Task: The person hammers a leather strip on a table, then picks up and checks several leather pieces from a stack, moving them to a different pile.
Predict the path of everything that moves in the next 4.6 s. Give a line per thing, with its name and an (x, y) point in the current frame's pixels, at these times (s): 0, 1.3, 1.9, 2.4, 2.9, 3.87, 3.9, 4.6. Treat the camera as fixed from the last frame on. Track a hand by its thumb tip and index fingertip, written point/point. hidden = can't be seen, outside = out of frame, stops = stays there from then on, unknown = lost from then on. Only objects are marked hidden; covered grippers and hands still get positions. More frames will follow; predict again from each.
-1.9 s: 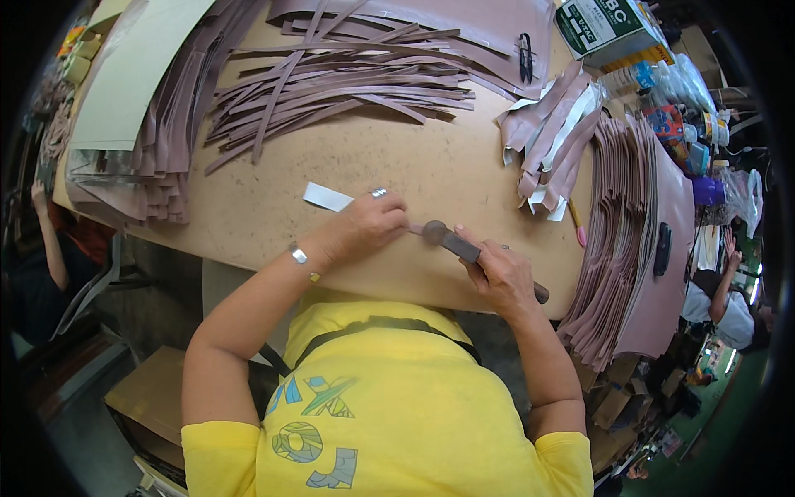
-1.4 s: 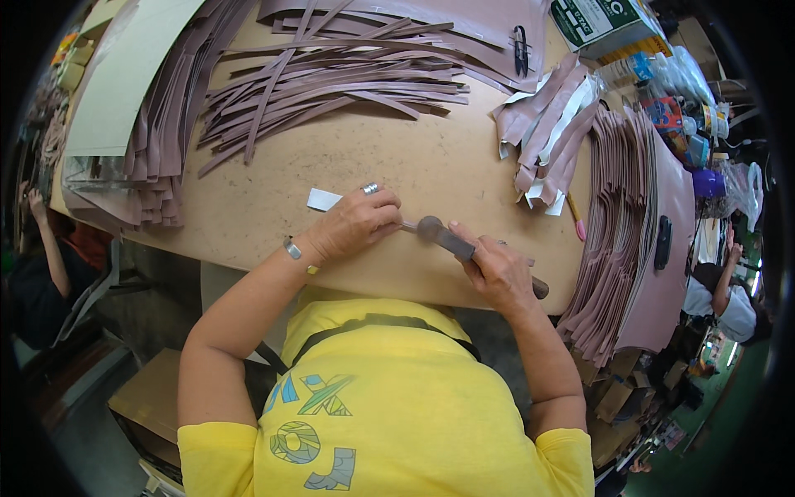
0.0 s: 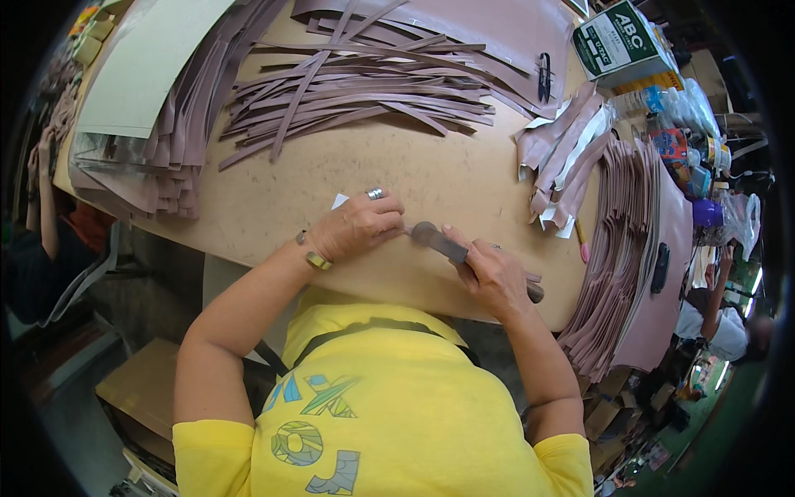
wooden-handled hammer: (465, 256) (444, 245) (431, 246) (426, 243) (411, 241) (394, 236) (391, 232) (377, 221)
pink leather strip with white backing: (422, 236) (411, 231) (409, 230) (407, 229) (407, 228) (408, 227) (408, 227) (415, 227)
left hand: (397, 233)/(399, 227) (383, 227)/(381, 221) (371, 224)/(370, 218) (362, 219)/(362, 213) (351, 215)/(351, 209) (338, 209)/(337, 201) (338, 209)/(337, 201) (312, 190)/(319, 183)
right hand: (463, 262)/(446, 228) (449, 254)/(425, 219) (438, 252)/(414, 217) (434, 252)/(408, 213) (419, 246)/(394, 208) (402, 236)/(380, 200) (399, 235)/(379, 199) (386, 227)/(366, 189)

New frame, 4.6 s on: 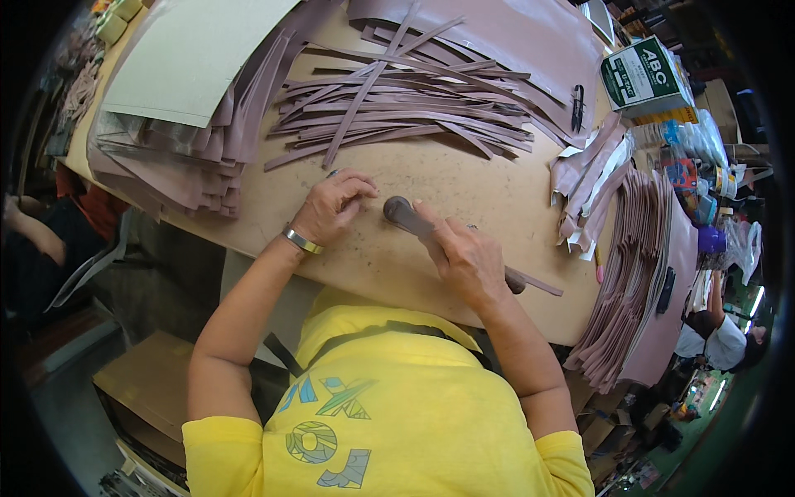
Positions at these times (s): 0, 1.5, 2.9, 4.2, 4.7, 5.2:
wooden-handled hammer: (434, 239) (491, 220) stops
bundle of wide pink and white leather strips: (593, 181) (593, 181) (608, 173) (593, 195) (599, 193) (603, 195)
pink leather strip with white backing: hidden hidden hidden (608, 191) (508, 188) (462, 252)
left hand: (358, 200)/(367, 194) (422, 193)/(436, 162) (618, 178)/(613, 164) (597, 177)/(597, 185) (509, 205)/(501, 182) (405, 247)/(415, 230)
right hand: (432, 243)/(419, 206) (605, 187)/(607, 184) (622, 185)/(625, 173) (572, 180)/(599, 163) (600, 189)/(629, 159) (509, 278)/(501, 264)

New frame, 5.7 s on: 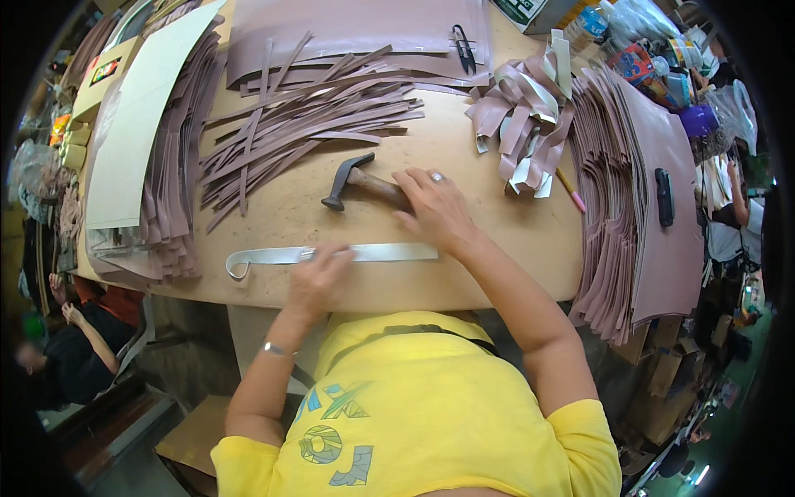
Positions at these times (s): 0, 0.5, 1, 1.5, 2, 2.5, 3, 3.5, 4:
wooden-handled hammer: (390, 194) (487, 221) (492, 242) (496, 246) (498, 252) (499, 260) (493, 257) stops
left hand: (345, 272)/(349, 256) (416, 256)/(425, 239) (431, 260)/(426, 242) (429, 257)/(425, 242) (431, 253)/(432, 242) (431, 248)/(432, 245) (432, 249)/(433, 245) (433, 249)/(434, 245) (427, 249)/(427, 245)
right hand: (402, 211)/(399, 180) (485, 234)/(489, 210) (492, 261)/(495, 230) (495, 263)/(500, 237) (498, 267)/(496, 229) (498, 275)/(495, 238) (497, 271)/(482, 237) stops

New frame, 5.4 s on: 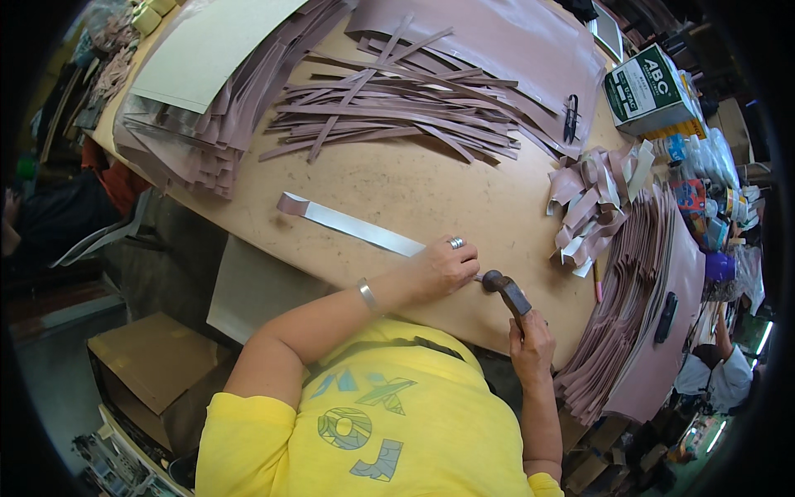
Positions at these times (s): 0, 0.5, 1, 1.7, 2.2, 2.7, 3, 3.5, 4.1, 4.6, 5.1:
wooden-handled hammer: (518, 307) (518, 307) (521, 308) (507, 311) (532, 309) (517, 316) (511, 317) (512, 304) (502, 299) (515, 316) (507, 313)
pink leather strip with white backing: (385, 240) (383, 238) (387, 241) (383, 239) (401, 246) (409, 251) (407, 251) (405, 249) (403, 249) (428, 257) (429, 257)
left hand: (469, 277)/(465, 274) (469, 278)/(465, 273) (465, 277)/(464, 274) (455, 273)/(457, 269) (465, 279)/(465, 275) (466, 278)/(469, 275) (468, 280)/(471, 275) (456, 277)/(461, 271) (447, 273)/(453, 270) (468, 280)/(471, 277) (460, 277)/(464, 274)
right hand: (516, 323)/(521, 296) (512, 325)/(518, 302) (513, 323)/(519, 298) (506, 320)/(509, 291) (525, 322)/(534, 293) (517, 329)/(520, 296) (515, 325)/(517, 293) (511, 318)/(512, 288) (507, 317)/(503, 283) (514, 327)/(515, 297) (512, 322)/(510, 290)

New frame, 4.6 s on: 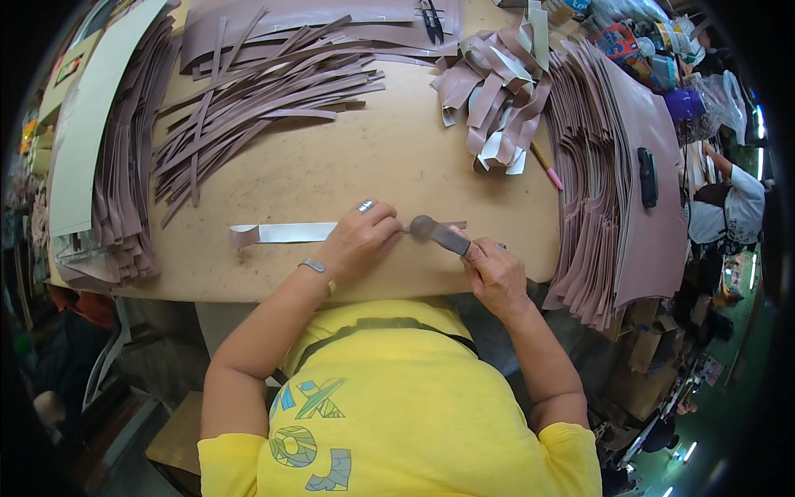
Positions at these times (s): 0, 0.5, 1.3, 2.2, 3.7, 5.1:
wooden-handled hammer: (463, 247) (451, 249) (458, 244) (448, 239) (437, 242) (432, 242)
pink leather strip with white backing: (344, 231) (345, 231) (348, 229) (364, 229) (371, 231) (375, 231)
left hand: (398, 233)/(397, 229) (387, 234)/(387, 230) (380, 235)/(376, 232) (362, 232)/(360, 228) (352, 237)/(353, 230) (354, 237)/(353, 231)
right hand: (472, 258)/(450, 229) (465, 255)/(438, 225) (471, 254)/(441, 225) (460, 249)/(428, 222) (452, 250)/(415, 223) (448, 247)/(409, 224)

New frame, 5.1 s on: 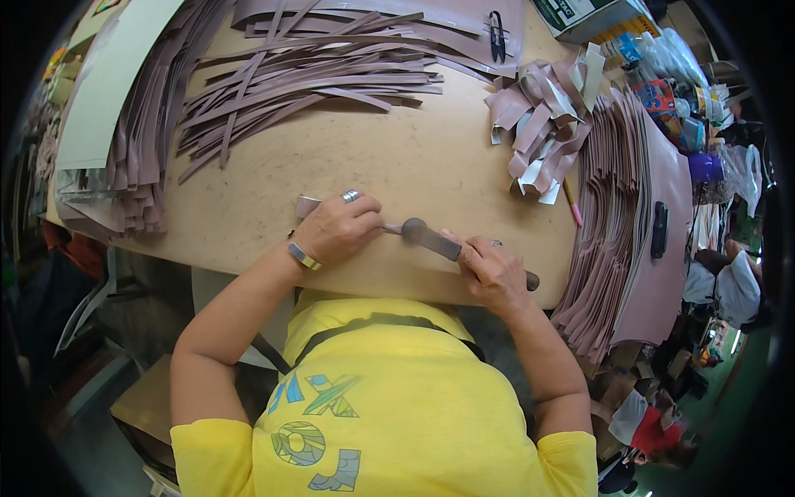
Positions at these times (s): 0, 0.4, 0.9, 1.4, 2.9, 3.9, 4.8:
wooden-handled hammer: (457, 252) (444, 250) (467, 262) (464, 262) (458, 258) (466, 258) (440, 252)
pink leather strip with white backing: (402, 231) (399, 231) (414, 239) (409, 237) (406, 236) (420, 237) (418, 235)
left hand: (380, 232)/(381, 227) (373, 230)/(373, 225) (383, 238)/(385, 232) (334, 221)/(343, 207) (377, 236)/(377, 232) (382, 237)/(382, 231) (368, 235)/(370, 230)
right hand: (470, 260)/(441, 231) (458, 257)/(426, 226) (476, 270)/(453, 238) (473, 270)/(452, 236) (469, 266)/(441, 236) (473, 268)/(449, 236) (454, 259)/(422, 228)

